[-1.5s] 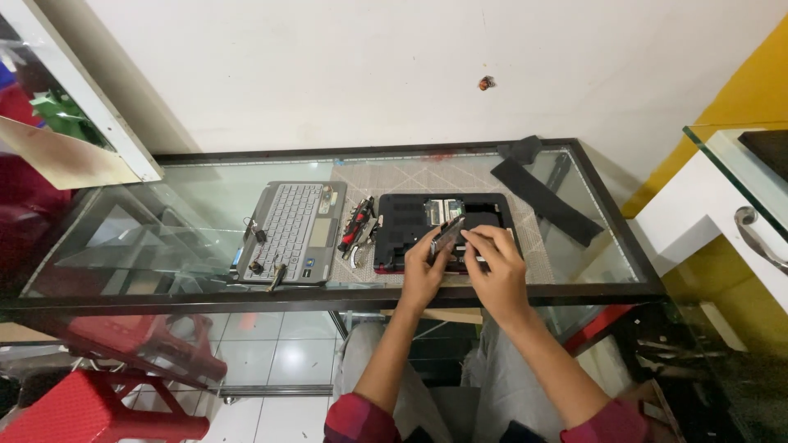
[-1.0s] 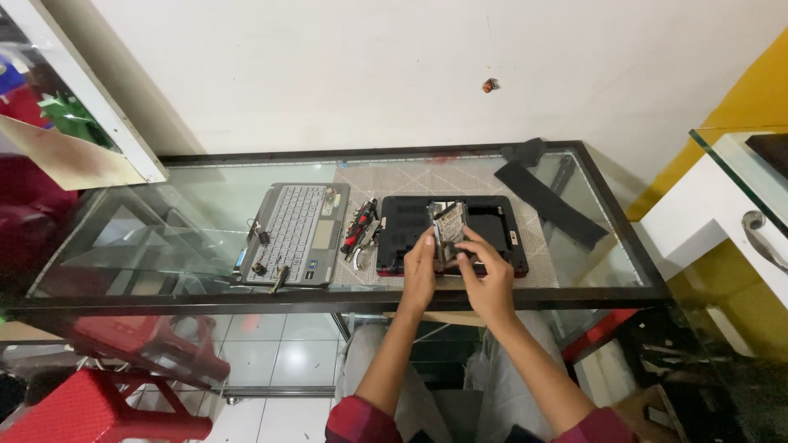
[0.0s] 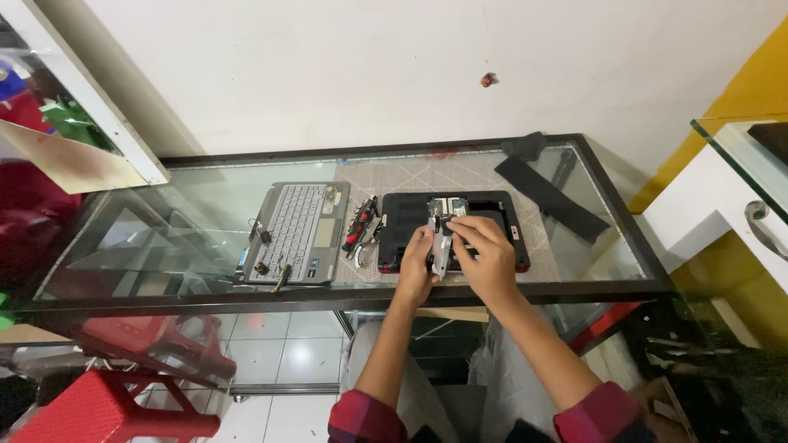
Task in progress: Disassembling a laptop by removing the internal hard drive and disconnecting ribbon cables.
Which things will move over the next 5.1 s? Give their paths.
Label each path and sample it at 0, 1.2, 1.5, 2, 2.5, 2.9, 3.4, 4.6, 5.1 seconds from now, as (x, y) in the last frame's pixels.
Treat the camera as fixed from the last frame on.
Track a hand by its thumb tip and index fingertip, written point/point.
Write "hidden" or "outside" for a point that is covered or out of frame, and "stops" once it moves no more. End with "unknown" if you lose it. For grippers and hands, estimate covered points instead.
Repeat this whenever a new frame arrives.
silver laptop hard drive: (442, 247) (427, 240) (425, 240) (430, 238) (432, 239) (434, 240) (436, 243) (419, 237) (438, 236)
small black brush: (458, 239) (440, 271) (435, 268) (442, 260) (443, 247) (450, 234) (448, 231) (434, 273) (439, 260)
right hand: (456, 230)/(445, 222) (439, 276)/(430, 273) (429, 273)/(421, 272) (435, 255)/(428, 248) (438, 246)/(428, 242) (455, 230)/(444, 225) (449, 228)/(442, 224) (426, 264)/(416, 258) (435, 250)/(426, 244)

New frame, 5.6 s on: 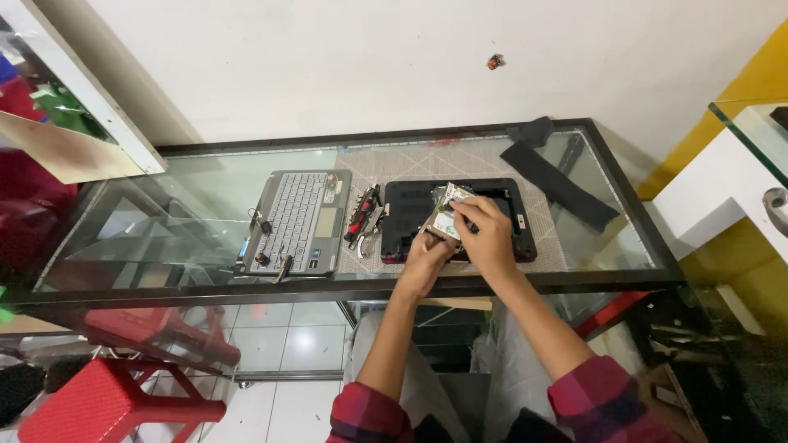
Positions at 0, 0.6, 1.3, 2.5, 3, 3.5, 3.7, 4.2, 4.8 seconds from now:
small black brush: (462, 217) (460, 204) (451, 221) (455, 218) (459, 248) (468, 242) stops
left hand: (458, 244)/(459, 237) (465, 245)/(460, 218) (424, 211)/(439, 214) (426, 214)/(442, 205) (422, 211)/(440, 202) (422, 213)/(440, 205) (425, 213)/(441, 204) (447, 225)/(447, 211) (447, 229)/(447, 218)
right hand: (458, 211)/(450, 204) (455, 199)/(448, 200) (455, 224)/(447, 223) (459, 220)/(453, 218) (451, 241)/(443, 238) (466, 234)/(460, 229) stops

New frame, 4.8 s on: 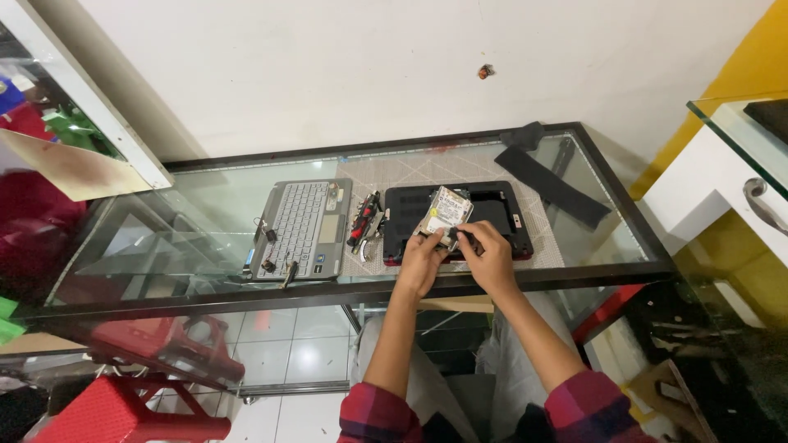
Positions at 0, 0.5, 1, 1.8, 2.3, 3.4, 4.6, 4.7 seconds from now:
silver laptop hard drive: (446, 215) (445, 216) (445, 217) (437, 174) (420, 170) stops
small black brush: (464, 239) (466, 239) (464, 239) (481, 235) (479, 233) (475, 243) stops
left hand: (444, 232)/(443, 222) (444, 230)/(438, 214) (445, 230)/(439, 212) (431, 176)/(423, 174) (407, 164)/(393, 158) (414, 239)/(404, 214) (411, 228)/(410, 224) (408, 228)/(409, 224)

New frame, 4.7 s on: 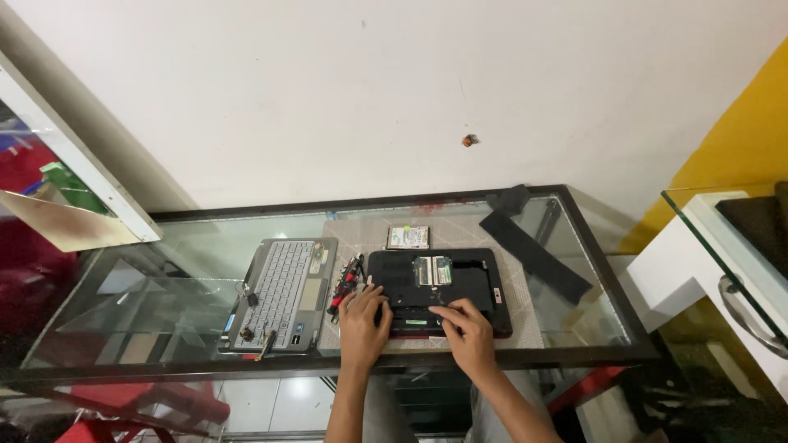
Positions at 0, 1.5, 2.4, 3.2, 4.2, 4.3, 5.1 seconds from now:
small black brush: (451, 325) (450, 240) stops
long black cloth strip: (533, 257) (533, 257) (530, 251) (434, 312) stops
left hand: (386, 304)/(388, 300) (408, 306)/(412, 303) (411, 310)/(413, 307) (419, 304)/(413, 293) (419, 312)/(406, 294) stops
right hand: (446, 316)/(431, 306) (448, 236)/(449, 225) (503, 231)/(505, 227) (450, 295)/(451, 287) (427, 317)/(438, 285) (428, 315)/(430, 295) (432, 314)/(435, 298)

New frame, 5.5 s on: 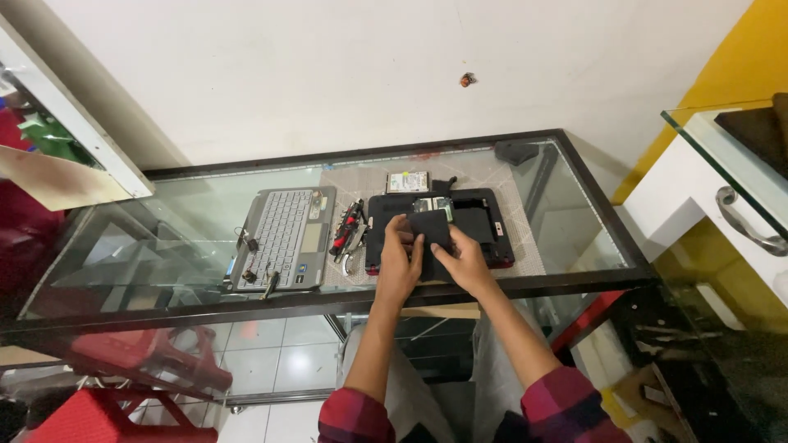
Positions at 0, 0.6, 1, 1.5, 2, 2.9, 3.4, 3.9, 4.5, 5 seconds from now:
long black cloth strip: (431, 241) (438, 227) (435, 221) (435, 236) (446, 243) (457, 236) stops
small narrow circuit board: (271, 284) (271, 284) (271, 284) (271, 284) (271, 284) (271, 284) (272, 279) (274, 273) (344, 224) hidden
left hand: (420, 238)/(404, 215) (451, 269)/(438, 223) (444, 253)/(432, 236) (421, 237)/(417, 253) (443, 250)/(432, 217) (414, 239)/(412, 224) (282, 256)/(284, 245) (284, 270)/(277, 266) (353, 223)/(334, 215) (260, 244)/(242, 243)
right hand: (432, 245)/(431, 223) (441, 232)/(443, 218) (445, 231)/(440, 224) (434, 247)/(442, 211) (454, 227)/(441, 244) (447, 229)/(441, 234) (450, 229)/(442, 239) stops

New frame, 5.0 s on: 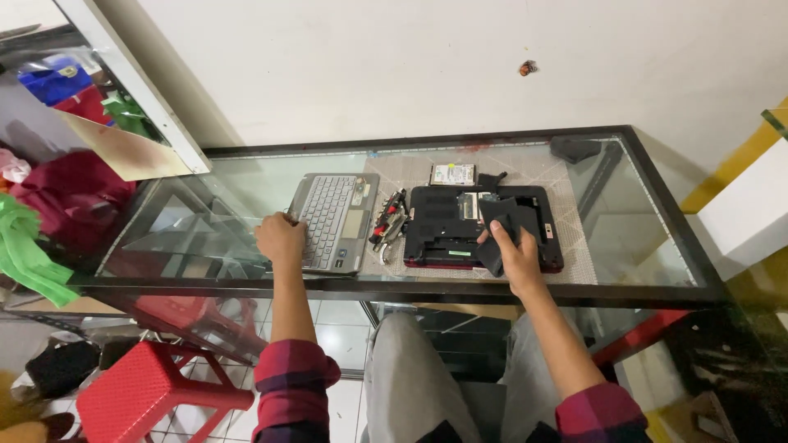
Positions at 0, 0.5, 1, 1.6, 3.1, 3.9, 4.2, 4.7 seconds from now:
long black cloth strip: (505, 231) (507, 230) (507, 229) (498, 241) (506, 191) stops
small black speakers joined by wire: (291, 225) (353, 194) (478, 222) (477, 224) (472, 225) (484, 227) (487, 233) (480, 238)
left hand: (303, 226)/(287, 222) (350, 191)/(345, 184) (477, 223)/(472, 215) (469, 227)/(461, 224) (457, 221)/(464, 219) (471, 227)/(468, 216) (483, 233)/(483, 227) (476, 229)/(479, 230)
right hand: (493, 221)/(484, 238) (501, 218)/(486, 235) (517, 220)/(501, 224) (494, 233)/(488, 207) (479, 233)/(473, 211) (483, 231)/(484, 229) (485, 234)/(485, 228) (476, 239)/(478, 232)

